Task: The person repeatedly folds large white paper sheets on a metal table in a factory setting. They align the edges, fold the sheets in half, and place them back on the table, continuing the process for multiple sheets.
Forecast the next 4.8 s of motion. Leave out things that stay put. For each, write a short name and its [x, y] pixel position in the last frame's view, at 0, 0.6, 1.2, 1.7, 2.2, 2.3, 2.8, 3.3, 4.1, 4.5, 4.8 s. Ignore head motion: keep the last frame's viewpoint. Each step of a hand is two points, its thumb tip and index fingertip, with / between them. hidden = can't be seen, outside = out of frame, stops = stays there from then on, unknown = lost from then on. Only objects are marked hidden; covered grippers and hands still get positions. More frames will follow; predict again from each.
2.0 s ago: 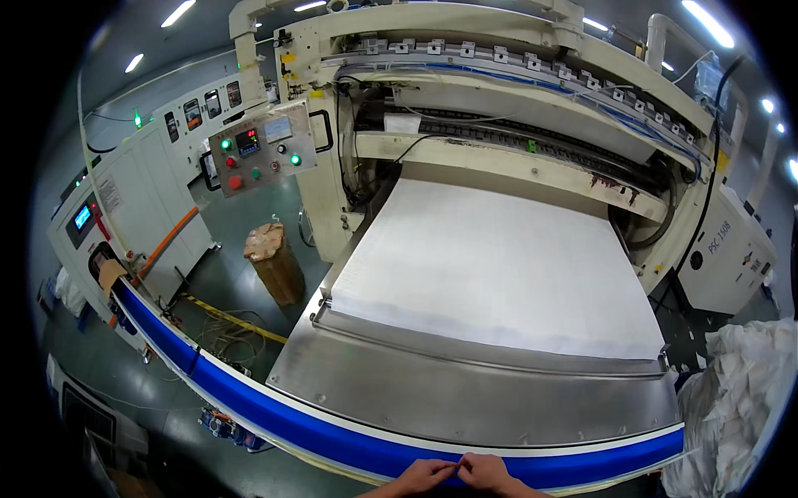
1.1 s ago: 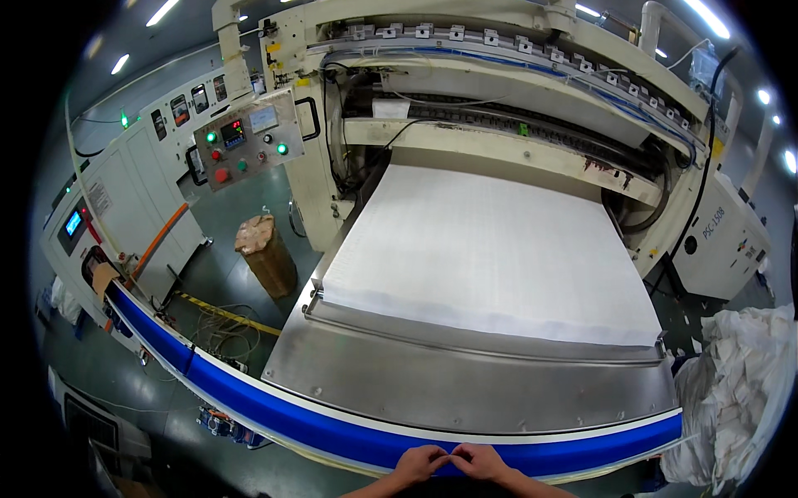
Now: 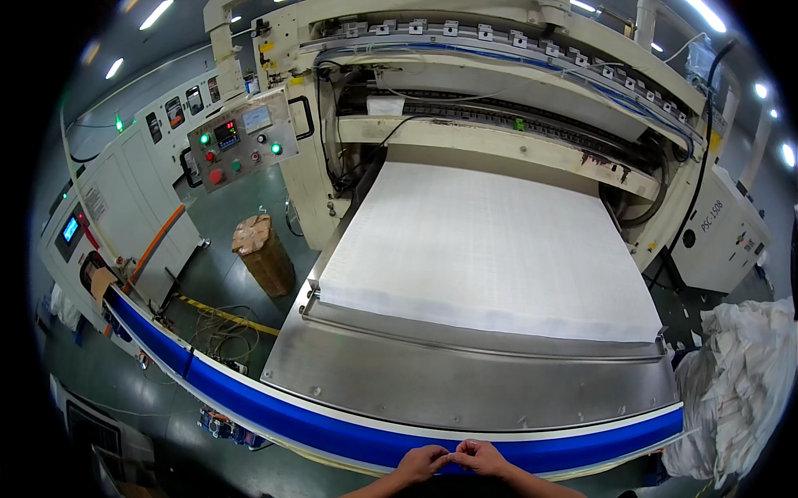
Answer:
right hand: [450, 456]/[455, 458] [450, 458]/[455, 458] [442, 455]/[446, 456] [439, 459]/[443, 459] [460, 470]/[462, 469] [466, 471]/[467, 471] [490, 482]/[488, 483] [504, 465]/[505, 468] [457, 389]/[459, 389] [395, 318]/[399, 315] [350, 283]/[354, 283]

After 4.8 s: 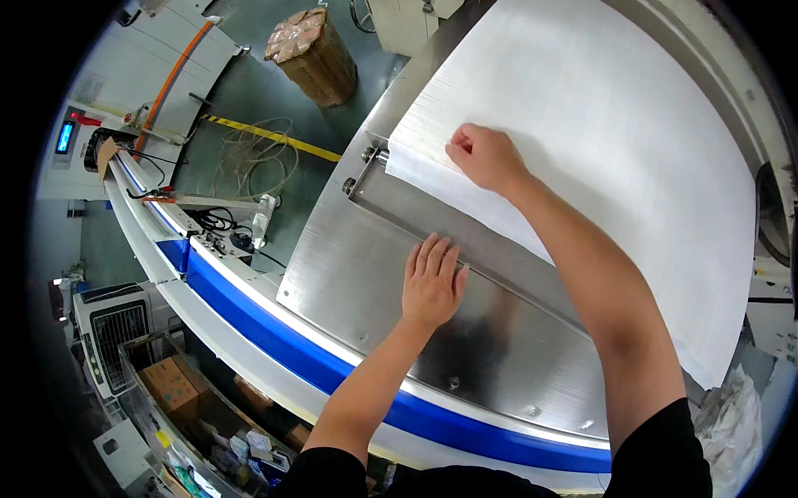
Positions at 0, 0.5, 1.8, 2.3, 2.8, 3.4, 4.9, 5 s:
bundle of folded white paper: [530, 224] [515, 212] [581, 282] [633, 323] [629, 320] [665, 367] [514, 442] [523, 438]
left hand: [462, 269]/[456, 248] [434, 216]/[427, 189] [377, 188]/[398, 151] [357, 136]/[357, 135] [307, 103]/[307, 105] [295, 130]/[310, 120] [309, 338]/[308, 320] [337, 346]/[335, 328]
right hand: [452, 148]/[458, 147] [458, 137]/[461, 139] [640, 294]/[633, 305] [703, 364]/[704, 365] [698, 378]/[699, 376] [726, 419]/[729, 410] [628, 477]/[629, 463] [632, 475]/[633, 465]

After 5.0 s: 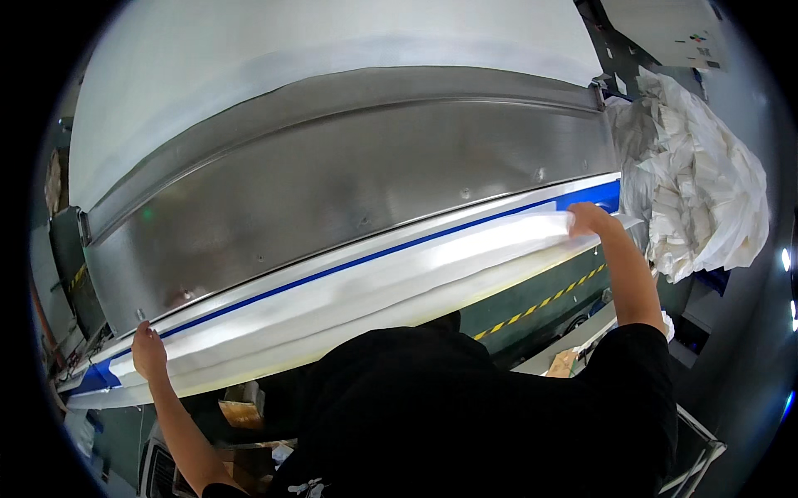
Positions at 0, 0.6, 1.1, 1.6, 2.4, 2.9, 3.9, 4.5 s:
bundle of folded white paper: [355, 281] [216, 338] [216, 338] [216, 338] [216, 338] [216, 338] hidden hidden
bundle of folded white paper: [347, 62] [347, 62] [347, 62] [347, 62] [170, 137] [176, 149] [176, 143] [189, 149]
left hand: [150, 333]/[145, 323] [136, 244]/[126, 236] [136, 215]/[126, 209] [135, 217]/[125, 210] [95, 195]/[85, 189] [99, 215]/[90, 209] [98, 213]/[90, 204] [100, 226]/[93, 214]
right hand: [577, 233]/[569, 220] [446, 173]/[448, 167] [112, 156]/[118, 147] [95, 160]/[100, 154] [96, 154]/[102, 146] [93, 161]/[98, 153] [103, 160]/[108, 156] [132, 158]/[146, 149]

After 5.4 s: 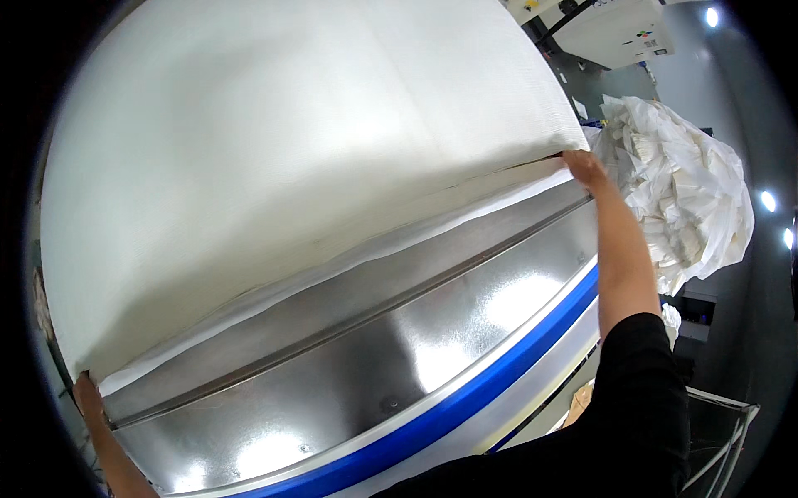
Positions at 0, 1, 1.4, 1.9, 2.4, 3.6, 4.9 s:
bundle of folded white paper: [349, 247] [346, 425] [391, 465] [347, 492] hidden hidden hidden
left hand: [85, 378]/[83, 372] outside/[142, 494] outside outside outside [266, 496]/[264, 493] [253, 494]/[249, 489]
right hand: [559, 161]/[559, 156] [625, 222]/[615, 210] [608, 279]/[609, 278] [608, 289]/[605, 278] [570, 319]/[566, 308] [529, 318]/[531, 312] [530, 305]/[531, 305]

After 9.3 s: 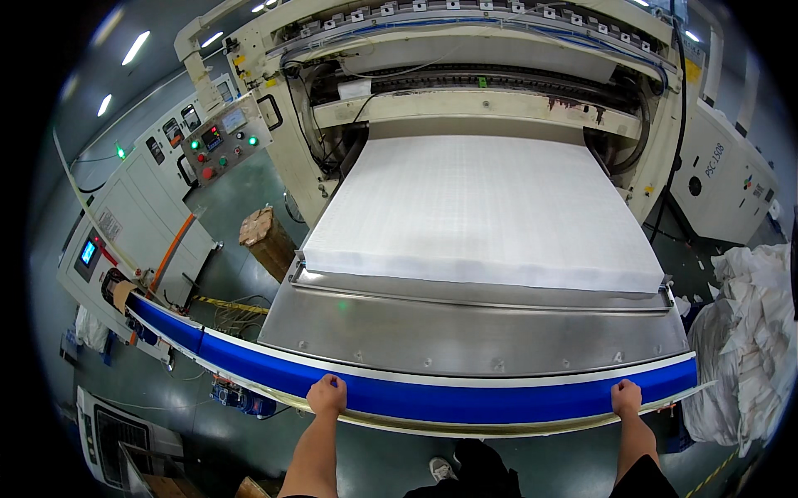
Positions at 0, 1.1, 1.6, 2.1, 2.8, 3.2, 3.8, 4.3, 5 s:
bundle of folded white paper: [480, 270] [480, 270] [480, 270] [480, 270] [480, 270] [480, 270] [480, 270] [480, 270] [385, 281]
left hand: [337, 379]/[335, 382] [337, 379]/[334, 382] [337, 380]/[334, 383] [333, 381]/[329, 384] [330, 385]/[330, 389] [343, 397]/[341, 403] [350, 321]/[346, 310] [347, 311]/[343, 296] [319, 265]/[316, 251]

